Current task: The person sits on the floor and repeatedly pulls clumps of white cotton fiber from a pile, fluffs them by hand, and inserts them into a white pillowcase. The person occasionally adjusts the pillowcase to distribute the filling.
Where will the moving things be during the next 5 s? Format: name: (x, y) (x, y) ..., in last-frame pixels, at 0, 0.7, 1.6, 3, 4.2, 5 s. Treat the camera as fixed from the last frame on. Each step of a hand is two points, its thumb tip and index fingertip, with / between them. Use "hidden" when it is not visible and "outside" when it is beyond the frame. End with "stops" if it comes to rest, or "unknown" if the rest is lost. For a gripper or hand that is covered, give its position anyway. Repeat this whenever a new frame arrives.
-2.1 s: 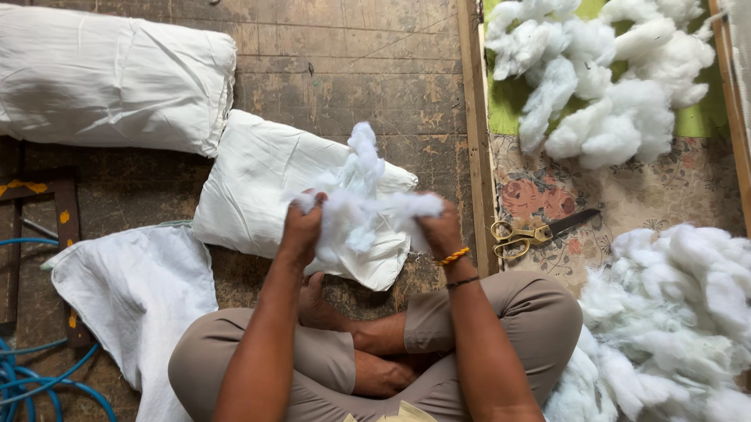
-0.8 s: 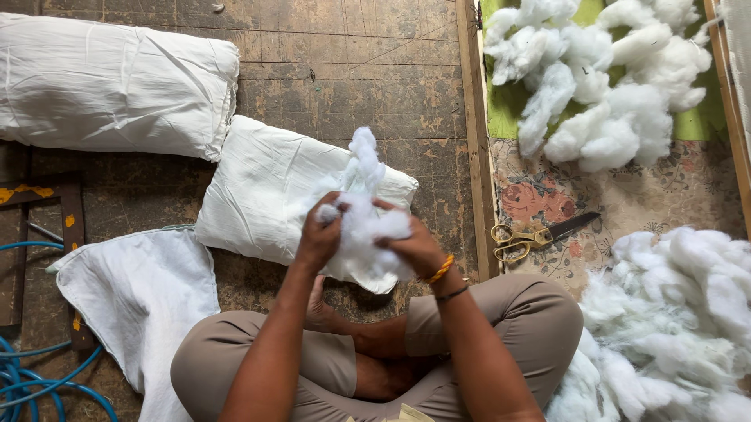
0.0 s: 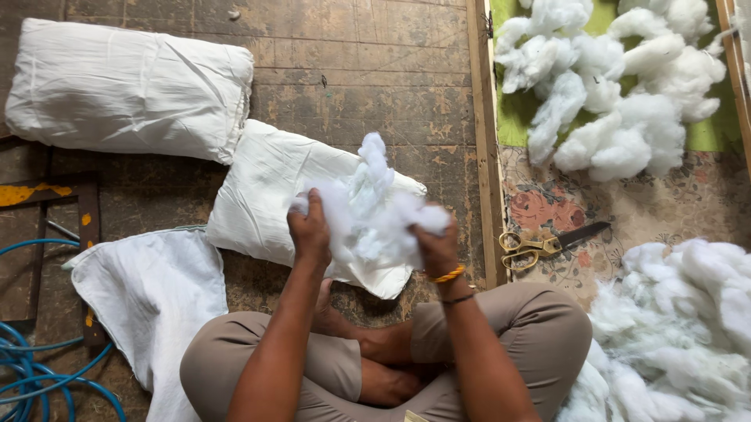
white cotton clump: (370, 220) (344, 227) (382, 232) (378, 212) (371, 230) (478, 207)
left hand: (315, 192)/(325, 203) (272, 182)/(286, 192) (365, 224)/(369, 226) (368, 193)/(380, 191) (334, 193)/(329, 196) (385, 208)/(386, 153)
right hand: (402, 229)/(410, 209) (385, 251)/(376, 236) (387, 238)/(383, 218) (376, 238)/(380, 210) (385, 246)/(383, 235) (477, 222)/(485, 204)

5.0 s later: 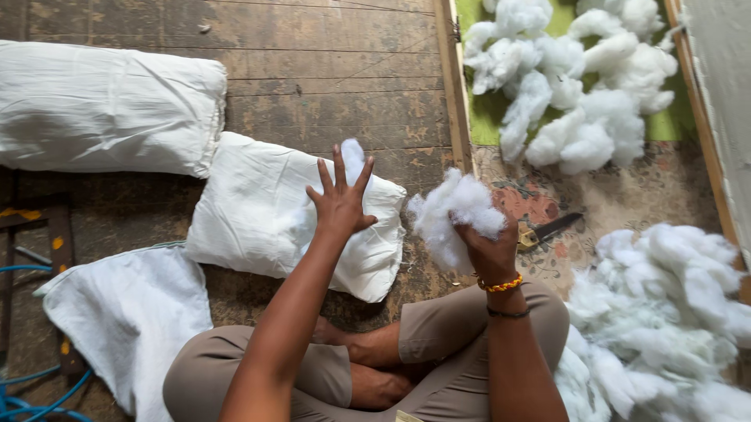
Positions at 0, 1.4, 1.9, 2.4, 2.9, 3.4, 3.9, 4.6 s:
white cotton clump: (455, 213) (391, 256) (389, 233) hidden hidden hidden hidden hidden
white cotton clump: (345, 176) (345, 176) (345, 176) (345, 176) (353, 298) (383, 275) (374, 244) (356, 239)
left hand: (367, 220)/(364, 165) (366, 236)/(372, 219) (371, 245)/(376, 218) (377, 239)/(379, 223) (343, 232)/(334, 225) (336, 261)/(338, 257) (370, 241)/(364, 225) (310, 221)/(317, 222)
right hand: (454, 229)/(462, 210) (388, 239)/(381, 230) (388, 214)/(379, 212) (366, 211)/(351, 222) (357, 311)/(371, 266) (406, 287)/(399, 258) (382, 240)/(379, 230) (407, 227)/(396, 224)

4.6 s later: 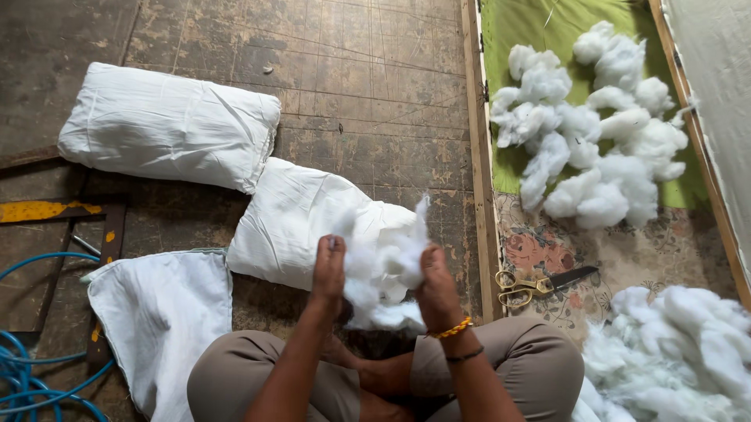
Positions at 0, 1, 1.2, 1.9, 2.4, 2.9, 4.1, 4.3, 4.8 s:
white cotton clump: (381, 258) (382, 276) (385, 279) (380, 279) (376, 280) (371, 271) (372, 266) (367, 272) (350, 272)
left hand: (340, 238)/(343, 241) (373, 273)/(368, 268) (384, 288)/(385, 269) (382, 281)/(379, 269) (375, 276)/(364, 271) (366, 268)/(350, 266) (333, 243)/(339, 247) (350, 250)/(335, 247) (315, 229)/(317, 239)
right hand: (429, 252)/(418, 250) (428, 252)/(412, 249) (402, 263)/(390, 259) (404, 270)/(404, 268) (397, 277)/(395, 272) (388, 286)/(388, 270) (411, 274)/(409, 266) (383, 278)/(379, 267) (387, 301)/(380, 297)

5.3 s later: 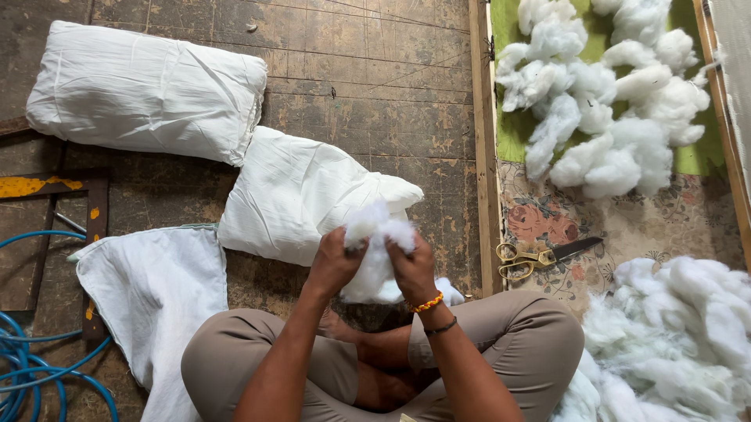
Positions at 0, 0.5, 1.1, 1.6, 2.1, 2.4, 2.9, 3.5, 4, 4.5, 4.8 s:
white cotton clump: (375, 244) (382, 237) (379, 248) (381, 252) (384, 252) (393, 231) (338, 250) (375, 249) (373, 248) (375, 250) (380, 240)
left hand: (369, 238)/(358, 235) (358, 235)/(358, 235) (374, 248)/(369, 243) (374, 253)/(367, 246) (368, 246)/(364, 247) (346, 226)/(349, 232) (287, 208)/(290, 217) (367, 239)/(353, 235) (374, 240)/(369, 238) (370, 242)/(364, 234) (348, 229)/(349, 225)
right hand: (388, 241)/(386, 236) (426, 220)/(427, 218) (403, 239)/(398, 226) (384, 250)/(385, 229) (406, 244)/(402, 227) (433, 223)/(434, 209) (360, 278)/(355, 256) (401, 250)/(397, 236) (398, 254)/(396, 232) (402, 245)/(401, 236) (422, 240)/(417, 223)

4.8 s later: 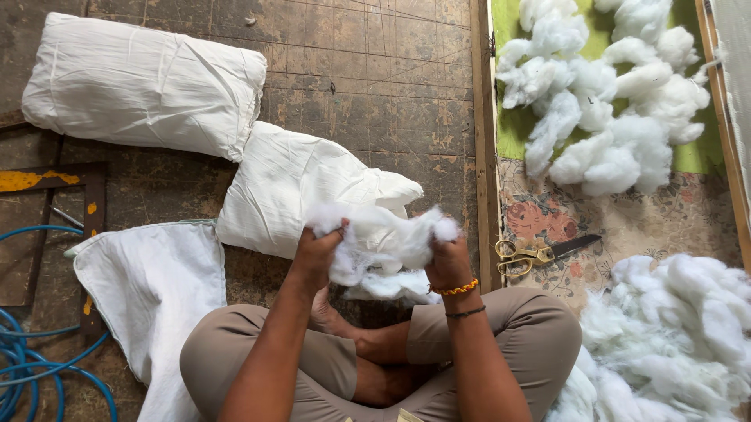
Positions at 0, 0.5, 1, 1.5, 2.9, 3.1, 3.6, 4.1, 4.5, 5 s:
partly stuffed white pillowcase: (310, 191) (310, 191) (310, 191) (310, 191) (310, 191) (310, 191) (310, 191) (310, 191) (320, 194) (324, 185)
white cotton clump: (380, 237) (380, 234) (375, 243) (373, 247) (392, 235) (380, 247) (397, 224) (496, 206) (405, 233) (395, 185)
left hand: (347, 226)/(348, 222) (332, 221)/(336, 215) (341, 228)/(344, 227) (379, 243)/(374, 233) (373, 250)/(375, 246) (369, 240)/(368, 236) (367, 224)/(367, 222) (423, 219)/(412, 216) (374, 239)/(392, 213) (376, 231)/(383, 207)
right hand: (422, 237)/(417, 220) (438, 233)/(438, 211) (417, 237)/(413, 225) (392, 253)/(392, 233) (444, 218)/(446, 204) (404, 248)/(405, 223) (436, 223)/(442, 205) (499, 223)/(503, 199) (418, 232)/(411, 219) (401, 203)/(399, 198)

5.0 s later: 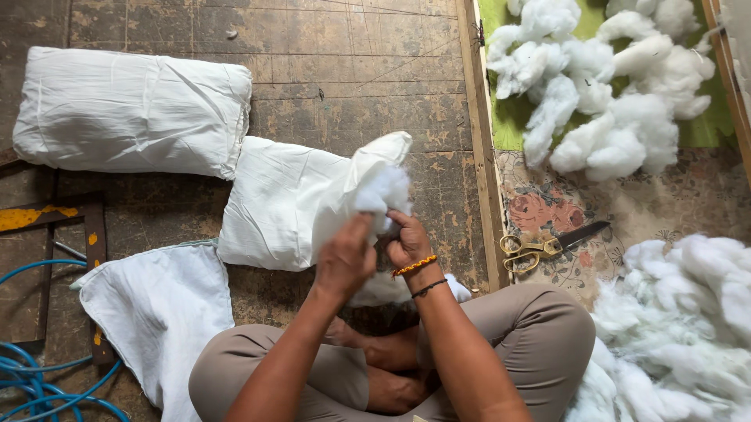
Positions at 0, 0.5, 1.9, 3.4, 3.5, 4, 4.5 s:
partly stuffed white pillowcase: (307, 205) (289, 213) (296, 230) (292, 203) stops
white cotton clump: (383, 193) (376, 219) hidden hidden hidden hidden hidden
small white cotton clump: (393, 291) (393, 291) (393, 291) (375, 278) (374, 264) (380, 277) (369, 259)
left hand: (367, 244)/(372, 219) (359, 218)/(355, 211) (325, 241)/(322, 241) (393, 269)/(379, 237) (390, 254)/(381, 236) (391, 253)/(375, 237) (385, 237)/(380, 239)
right hand: (392, 210)/(390, 205) (384, 222)/(381, 208) (342, 222)/(338, 215) (401, 269)/(398, 248) (397, 265)/(398, 239) (414, 253)/(415, 236) (397, 259)/(399, 249)

